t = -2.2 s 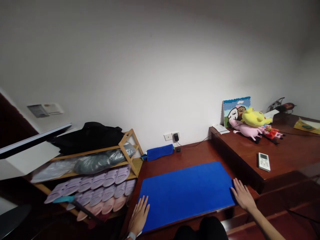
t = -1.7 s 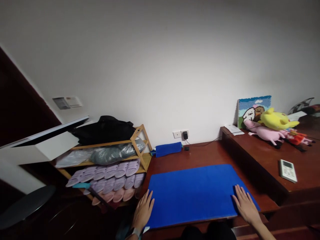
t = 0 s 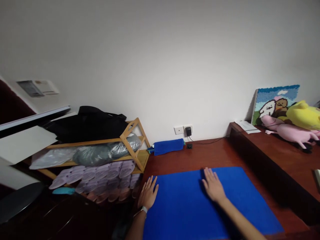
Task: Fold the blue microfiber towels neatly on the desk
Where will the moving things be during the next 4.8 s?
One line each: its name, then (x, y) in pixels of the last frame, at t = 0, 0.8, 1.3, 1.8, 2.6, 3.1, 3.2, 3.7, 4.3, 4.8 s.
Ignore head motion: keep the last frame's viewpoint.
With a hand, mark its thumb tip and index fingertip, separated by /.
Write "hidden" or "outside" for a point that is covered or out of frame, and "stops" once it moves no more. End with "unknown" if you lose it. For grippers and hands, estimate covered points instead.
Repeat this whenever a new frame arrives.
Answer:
right hand: (204, 180)/(205, 170) (240, 176)/(242, 169) (193, 192)/(192, 180) (226, 179)/(228, 170) (215, 180)/(215, 171) (193, 183)/(194, 173) (204, 179)/(204, 170) (232, 175)/(234, 168) (187, 189)/(188, 177) (234, 177)/(233, 168)

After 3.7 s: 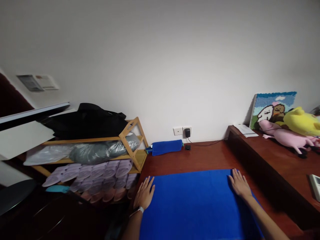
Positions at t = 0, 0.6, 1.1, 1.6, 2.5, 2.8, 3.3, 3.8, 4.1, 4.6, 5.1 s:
left hand: (153, 185)/(153, 177) (153, 185)/(153, 177) (153, 185)/(153, 177) (153, 185)/(153, 177) (151, 186)/(151, 182) (146, 211)/(147, 198) (145, 216)/(146, 202) (149, 216)/(153, 202) (197, 236)/(199, 220) (212, 239)/(212, 222) outside/(222, 224)
right hand: (229, 177)/(232, 170) (184, 190)/(186, 178) (231, 180)/(230, 170) (185, 199)/(185, 183) (245, 194)/(241, 185) (215, 209)/(213, 193) (174, 223)/(177, 204) (254, 224)/(244, 210) outside outside outside

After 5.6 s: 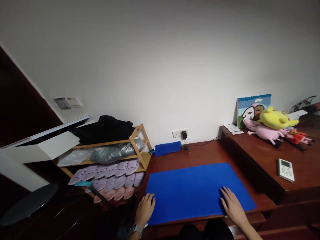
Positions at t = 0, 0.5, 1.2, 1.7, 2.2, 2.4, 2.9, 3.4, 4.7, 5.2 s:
left hand: (153, 197)/(156, 195) (156, 179)/(156, 175) (158, 179)/(156, 173) (157, 178)/(156, 173) (158, 179)/(157, 173) (157, 179)/(157, 173) (157, 179)/(157, 173) (157, 179)/(157, 173) (157, 187)/(157, 179) (158, 196)/(158, 186)
right hand: (220, 198)/(218, 190) (204, 189)/(204, 178) (207, 172)/(208, 165) (222, 169)/(224, 163) (184, 175)/(185, 168) (170, 183)/(172, 174) (222, 170)/(223, 164) (222, 167)/(225, 163) (206, 180)/(207, 171) (180, 188)/(183, 178)

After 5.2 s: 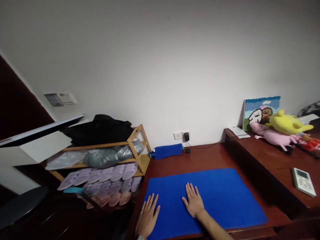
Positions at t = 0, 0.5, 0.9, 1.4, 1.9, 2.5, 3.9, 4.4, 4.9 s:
blue microfiber towel: (197, 200) (197, 200) (197, 200) (197, 200) (197, 200) (197, 200) (197, 200) (195, 199) (190, 201)
right hand: (183, 196)/(186, 185) (229, 187)/(231, 178) (230, 188)/(233, 179) (184, 206)/(186, 193) (245, 198)/(249, 189) (224, 206)/(223, 193) (234, 171)/(230, 167) (235, 169)/(231, 168) unknown

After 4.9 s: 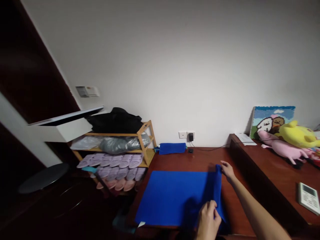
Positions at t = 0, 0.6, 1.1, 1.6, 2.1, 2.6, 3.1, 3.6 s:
blue microfiber towel: (187, 197) (170, 205) (172, 203) (168, 201) (169, 209) (187, 211) (223, 222) (211, 195)
left hand: (211, 215)/(218, 208) (139, 222)/(142, 216) (135, 224)/(139, 225) (135, 228)/(139, 220) (142, 212)/(138, 212) (151, 188)/(151, 179) outside/(205, 236) (189, 203)/(189, 201)

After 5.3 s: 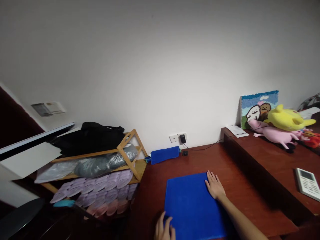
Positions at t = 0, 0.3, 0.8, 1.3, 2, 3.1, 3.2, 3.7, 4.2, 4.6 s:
left hand: (176, 220)/(178, 211) (206, 184)/(206, 175) (185, 184)/(180, 177) (173, 183)/(168, 177) (193, 186)/(190, 177) (181, 183)/(179, 175) (193, 181)/(192, 173) (191, 174)/(195, 169) (165, 176)/(168, 170) (185, 194)/(184, 185)

